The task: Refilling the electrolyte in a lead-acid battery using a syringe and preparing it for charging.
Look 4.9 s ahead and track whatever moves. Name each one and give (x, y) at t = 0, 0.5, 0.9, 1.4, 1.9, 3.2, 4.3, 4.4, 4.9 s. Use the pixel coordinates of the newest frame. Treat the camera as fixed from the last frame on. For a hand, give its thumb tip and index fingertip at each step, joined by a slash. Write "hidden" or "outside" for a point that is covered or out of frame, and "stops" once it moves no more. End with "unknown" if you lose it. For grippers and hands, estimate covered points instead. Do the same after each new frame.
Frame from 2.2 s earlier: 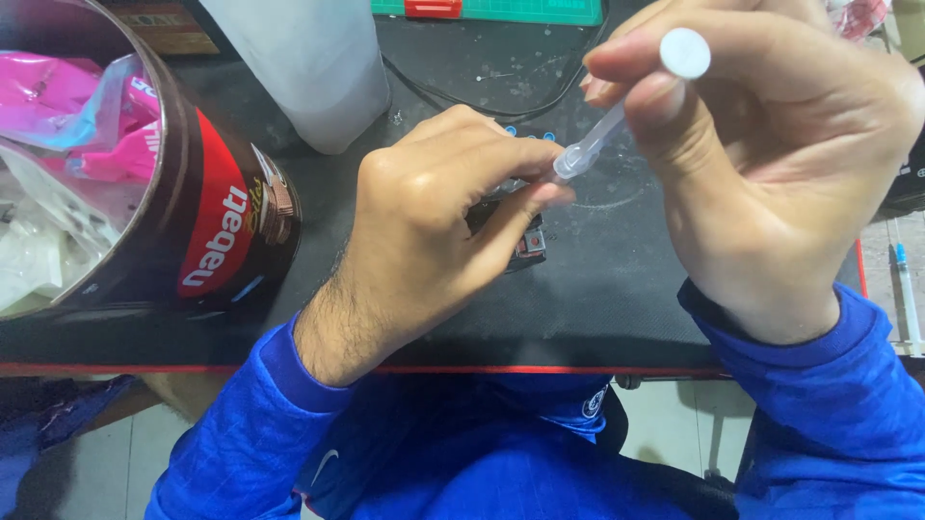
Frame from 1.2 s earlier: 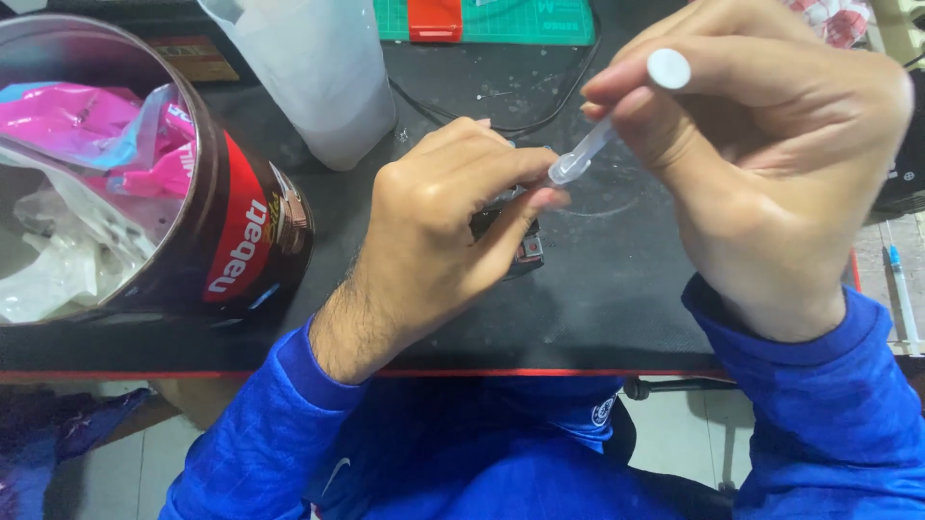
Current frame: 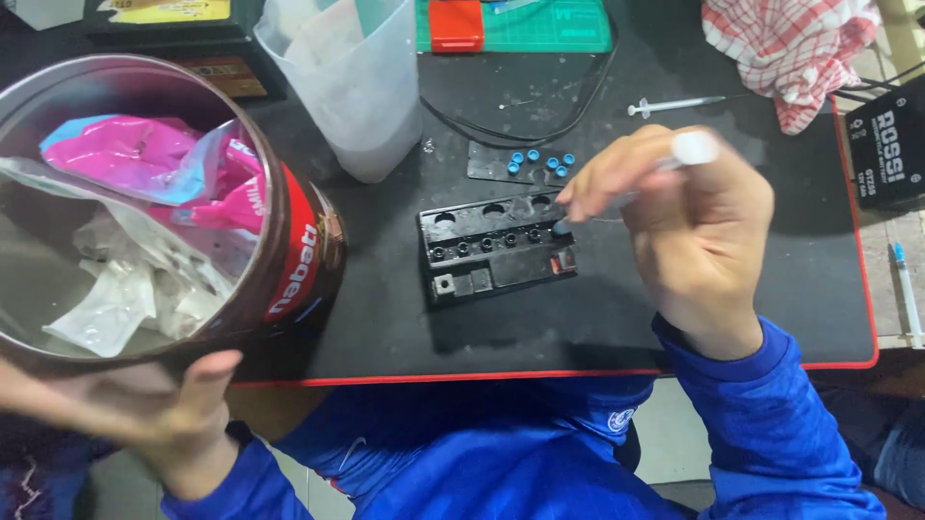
clear syringe with blue needle hub: (614, 198) (651, 156) (366, 282) (103, 323) (138, 340) (94, 319) (92, 332) (67, 333) (107, 367)
brown Nabati tin with wrappers inside: (159, 224) (137, 224) (237, 220) (229, 202) (233, 207) (233, 205) (226, 208) stops
left hand: (232, 359)/(12, 305) (166, 276)/(54, 238) (126, 305)/(137, 202) (303, 358)/(49, 258) (300, 365)/(41, 260) (292, 370)/(46, 257) (283, 377)/(40, 255) (283, 375)/(40, 255) (275, 379)/(32, 256)
right hand: (658, 180)/(616, 190) (792, 173)/(761, 193) (471, 335)/(534, 360) unknown

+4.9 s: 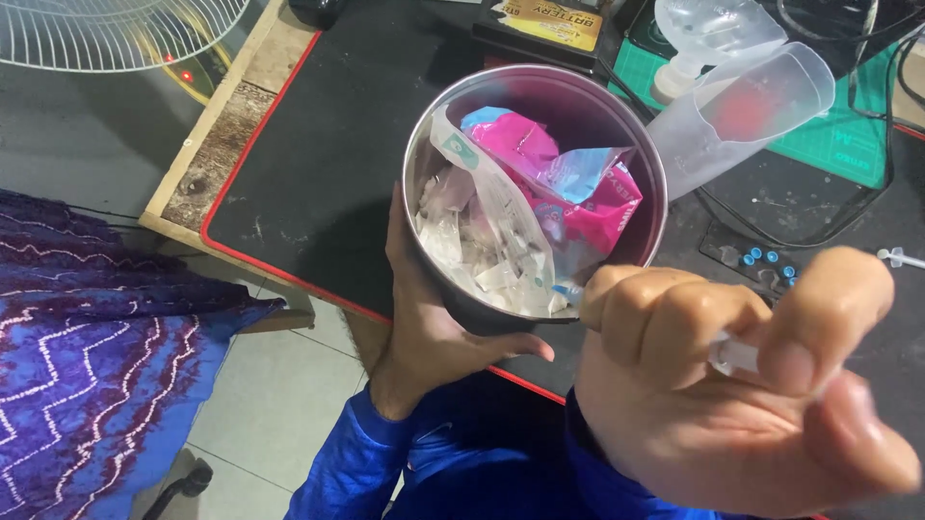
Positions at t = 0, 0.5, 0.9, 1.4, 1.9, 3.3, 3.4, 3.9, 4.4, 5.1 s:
clear syringe with blue needle hub: (694, 341) (647, 292) (712, 326) (675, 321) (680, 297) (704, 321) (714, 325) (679, 316) outside outside
brown Nabati tin with wrappers inside: (532, 201) (532, 201) (531, 200) (533, 201) (533, 198) (529, 193) (530, 196) (530, 190) (481, 200) (481, 200)
left hand: (540, 361)/(400, 181) (540, 362)/(397, 183) (542, 361)/(398, 186) (542, 359)/(399, 183) (545, 361)/(399, 182) (545, 354)/(396, 183) (545, 356)/(398, 185) (549, 350)/(397, 182) (580, 363)/(458, 348) (715, 392)/(676, 247)
right hand: (848, 397)/(770, 355) (733, 326)/(685, 304) (864, 395)/(794, 382) (822, 396)/(768, 362) (834, 336)/(764, 317) (863, 372)/(764, 343) (888, 391)/(785, 338) (792, 352)/(789, 325) outside outside

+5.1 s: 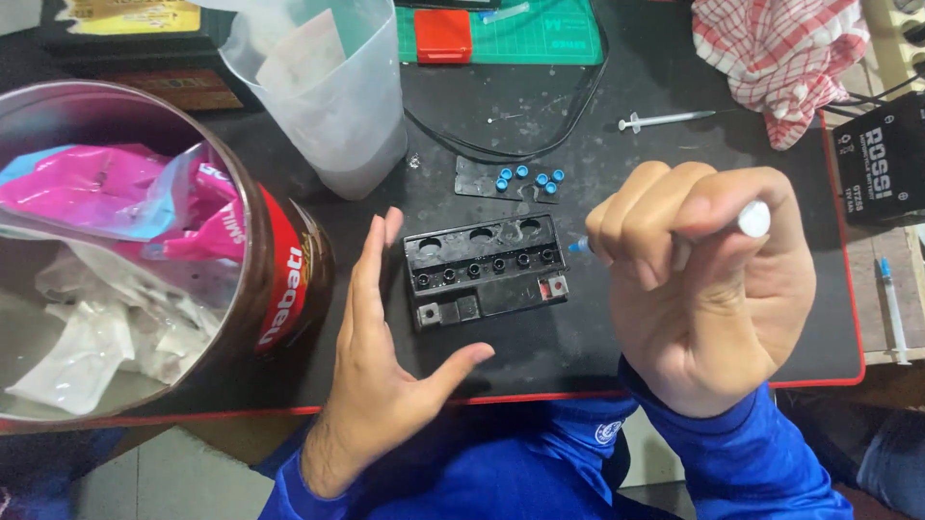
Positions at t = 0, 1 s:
clear syringe with blue needle hub: (658, 235) (642, 248)
left hand: (492, 349)/(374, 225) (491, 360)/(392, 231)
right hand: (750, 235)/(691, 228) (712, 260)/(686, 267)

